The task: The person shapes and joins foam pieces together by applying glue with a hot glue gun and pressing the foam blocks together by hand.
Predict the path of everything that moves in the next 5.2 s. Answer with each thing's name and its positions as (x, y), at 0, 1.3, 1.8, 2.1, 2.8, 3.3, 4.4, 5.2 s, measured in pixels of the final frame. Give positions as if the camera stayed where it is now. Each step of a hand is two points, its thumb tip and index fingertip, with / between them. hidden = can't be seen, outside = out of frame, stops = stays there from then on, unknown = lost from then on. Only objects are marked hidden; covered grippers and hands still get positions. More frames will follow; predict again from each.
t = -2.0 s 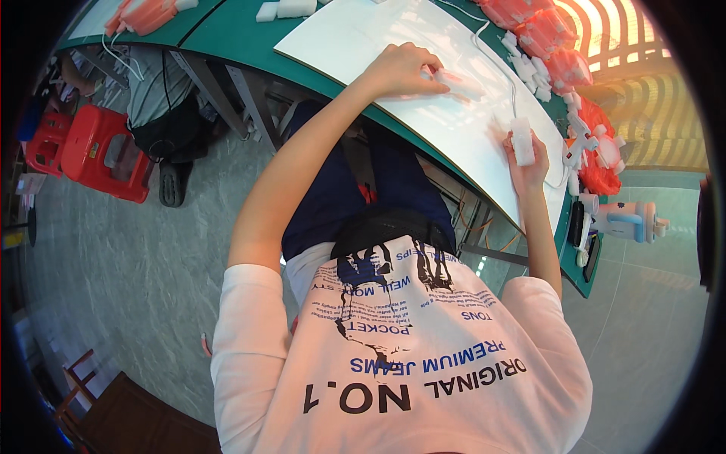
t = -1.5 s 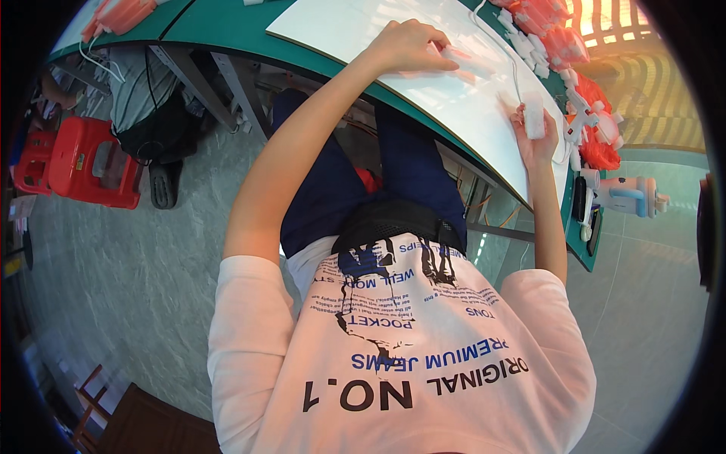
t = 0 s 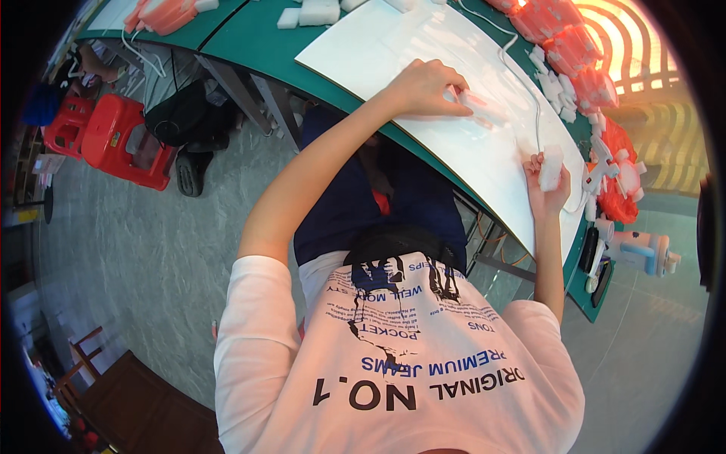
white foam block: (481, 106) (470, 108) (474, 108) (473, 105) (463, 99) (468, 104) (473, 100) (462, 96)
white foam block: (550, 168) (533, 168) (538, 166) (536, 164) (530, 157) (533, 156) (512, 101) (485, 97)
left hand: (465, 115)/(460, 94) (449, 113)/(450, 93) (454, 114)/(455, 93) (453, 111)/(453, 91) (443, 103)/(446, 83) (450, 106)/(451, 87) (456, 103)/(458, 83) (457, 107)/(460, 89)
right hand: (560, 164)/(546, 155) (548, 164)/(533, 152) (550, 163)/(535, 149) (547, 157)/(531, 143) (544, 149)/(526, 139) (546, 151)/(529, 140) (508, 109)/(512, 87) (482, 108)/(487, 104)

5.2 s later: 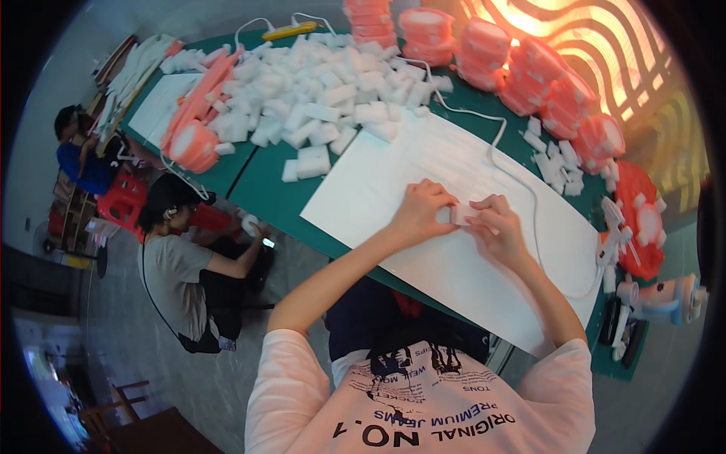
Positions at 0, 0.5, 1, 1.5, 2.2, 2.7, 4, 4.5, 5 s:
white foam block: (456, 215) (421, 154) (260, 75) hidden hidden hidden hidden hidden hidden
white foam block: (474, 215) (515, 209) (505, 263) (503, 264) (524, 248) (524, 237) (511, 259) (503, 260) (513, 259)
white foam block: hidden hidden hidden (436, 231) (514, 248) (507, 243) (499, 258) (491, 258) (505, 255)
left hand: (452, 227)/(453, 207) (412, 169)/(402, 149) (270, 75)/(260, 62) (435, 226)/(444, 211) (504, 254)/(512, 239) (511, 251)/(511, 231) (500, 272)/(500, 250) (486, 273)/(497, 248) (477, 264)/(491, 246)
right hand: (473, 226)/(475, 223) (504, 226)/(508, 212) (516, 271)/(520, 249) (496, 274)/(500, 245) (519, 254)/(525, 231) (527, 247)/(527, 228) (508, 271)/(515, 242) (498, 276)/(510, 249) (509, 276)/(526, 246)

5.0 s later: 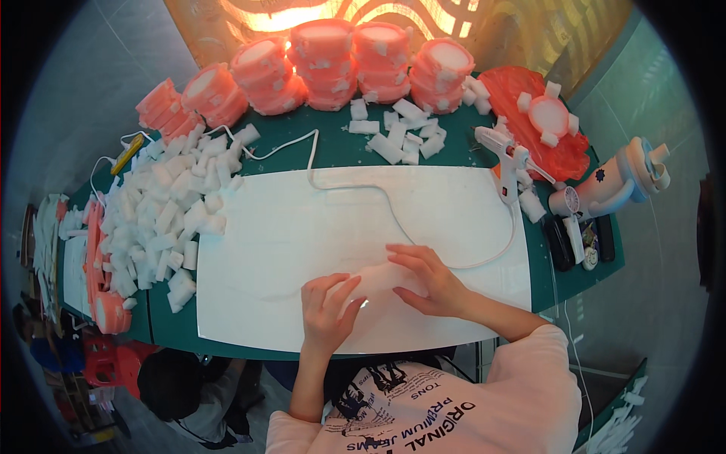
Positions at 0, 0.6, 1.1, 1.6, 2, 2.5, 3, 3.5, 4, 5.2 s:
white foam block: (383, 279) (340, 263) (285, 206) (294, 205) (294, 205) (294, 205) (294, 205) (294, 205) (294, 205) hidden
white foam block: (372, 280) (337, 259) (282, 202) (293, 202) (293, 202) (293, 202) (293, 202) (293, 202) (293, 202) hidden
white foam block: (385, 149) (381, 147) (360, 228) (341, 258) (334, 251) (334, 239) stops
white foam block: hidden hidden hidden hidden (387, 116) (387, 139) (354, 218) (333, 232) (330, 228) (317, 223)
white foam block: hidden hidden hidden hidden hidden hidden (403, 138) (403, 138) (403, 138) (323, 218)
left hand: (358, 297)/(354, 279) (328, 278)/(313, 260) (281, 221)/(272, 205) (341, 266)/(343, 242) (332, 265)/(333, 243) (329, 249)/(332, 230) (321, 234)/(326, 230) (323, 246)/(326, 228) (324, 248)/(322, 224) (322, 236)/(314, 208)
right hand: (398, 288)/(392, 256) (386, 156)/(383, 142) (368, 235)/(358, 209) (382, 158)/(379, 145) (387, 127)/(388, 111) (407, 142)/(384, 131) (369, 235)/(355, 208) (353, 251)/(338, 236) (408, 140)/(411, 122) (341, 226)/(315, 202)

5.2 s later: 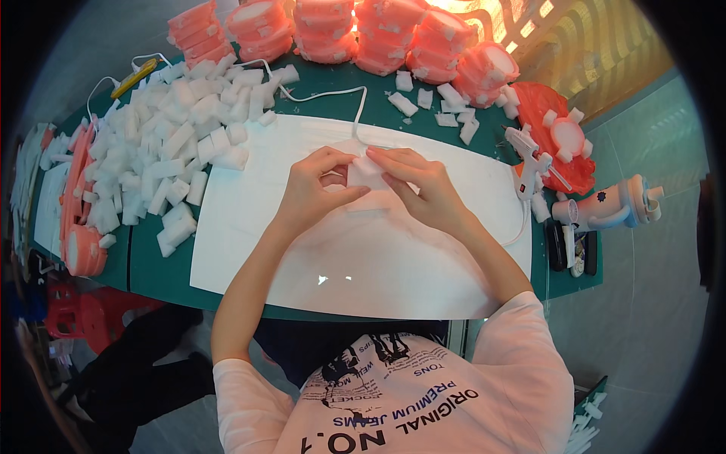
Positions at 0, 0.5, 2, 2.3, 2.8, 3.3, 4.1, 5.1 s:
white foam block: (358, 176) (363, 174) (340, 156) (342, 156) (343, 156) (349, 158) (349, 160) (325, 176)
white foam block: (370, 171) (373, 169) (404, 123) stops
white foam block: (451, 96) (451, 96) (451, 96) (451, 96) (448, 93) (438, 82) (385, 131) (375, 210)
left hand: (362, 190)/(357, 160) (353, 166)/(355, 167) (327, 154)/(321, 162) (330, 154)/(328, 157) (332, 155)/(336, 139) (332, 153)/(341, 142) (332, 152)/(341, 145) (365, 216)/(373, 197)
right hand: (385, 183)/(368, 153) (376, 182)/(367, 154) (416, 134)/(426, 125) (459, 134)/(466, 124) (448, 99)/(449, 83) (458, 83)/(431, 79) (408, 140)/(399, 127) (396, 222)/(398, 208)

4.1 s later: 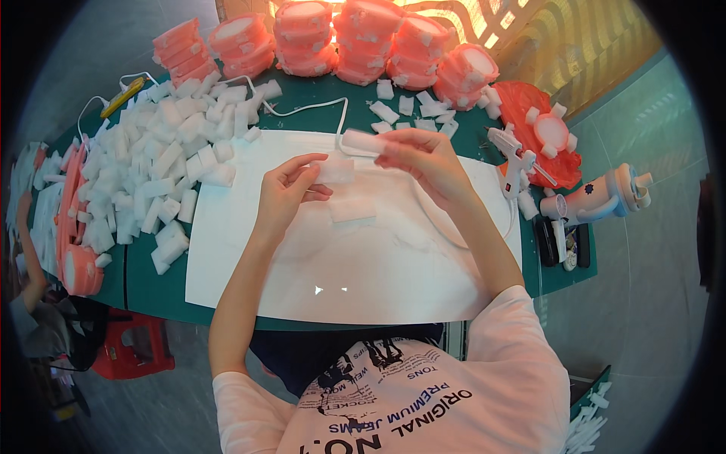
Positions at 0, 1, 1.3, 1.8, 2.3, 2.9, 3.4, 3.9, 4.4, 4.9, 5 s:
white foam block: (334, 171) (309, 187) (302, 191) stops
white foam block: (365, 142) (361, 220) (362, 236) (361, 236) (362, 232) (349, 227) (355, 229) (365, 230) stops
white foam block: (405, 132) (405, 132) (405, 132) (403, 128) (419, 135) (365, 224) stops
white hot glue gun: (513, 157) (513, 157) (513, 157) (513, 157) (513, 157) (513, 157) (513, 157) (513, 157) (512, 151) (478, 188) (458, 212)
left hand: (316, 165)/(324, 158) (352, 226)/(358, 207) (346, 250)/(360, 231) (345, 251)/(359, 229) (347, 246)/(357, 223) (350, 243)/(355, 212) (350, 240)/(354, 220) (350, 239)/(353, 222) (349, 227)/(348, 211) (343, 191)/(355, 187) (342, 190)/(352, 190)
right hand: (389, 149)/(380, 137) (383, 230)/(384, 216) (388, 216)/(389, 208) (397, 139)/(405, 127) (435, 138)/(413, 132) (375, 239)/(367, 226) (374, 240)/(370, 222) (426, 212)/(430, 203) (502, 171)/(517, 166) (473, 222)/(468, 211) (458, 242)/(452, 232)

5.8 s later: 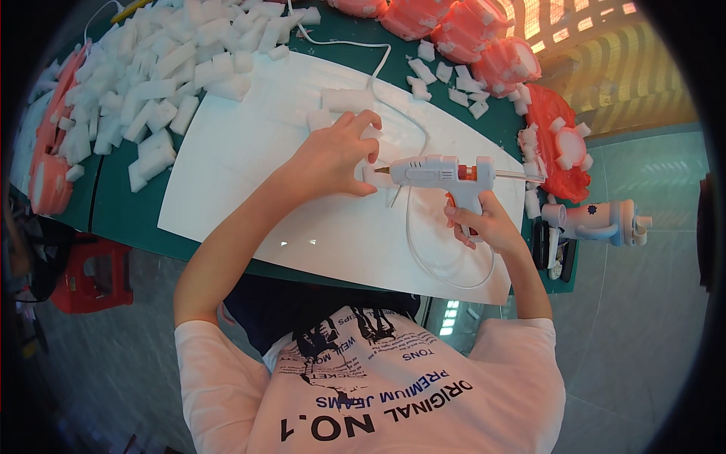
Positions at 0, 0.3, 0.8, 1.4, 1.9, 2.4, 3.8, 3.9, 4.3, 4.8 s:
white hot glue gun: (447, 178) (459, 180) (444, 184) (461, 188) (451, 181) (462, 184) (524, 135) (525, 136) (525, 136) (542, 146)
right hand: (445, 211)/(446, 205) (457, 214)/(457, 207) (447, 224)/(445, 214) (460, 226)/(461, 217) (454, 225)/(451, 213) (461, 226)/(462, 215) (507, 140)/(513, 147) (510, 142)/(515, 148) (509, 148)/(512, 150) (438, 182)/(439, 166)

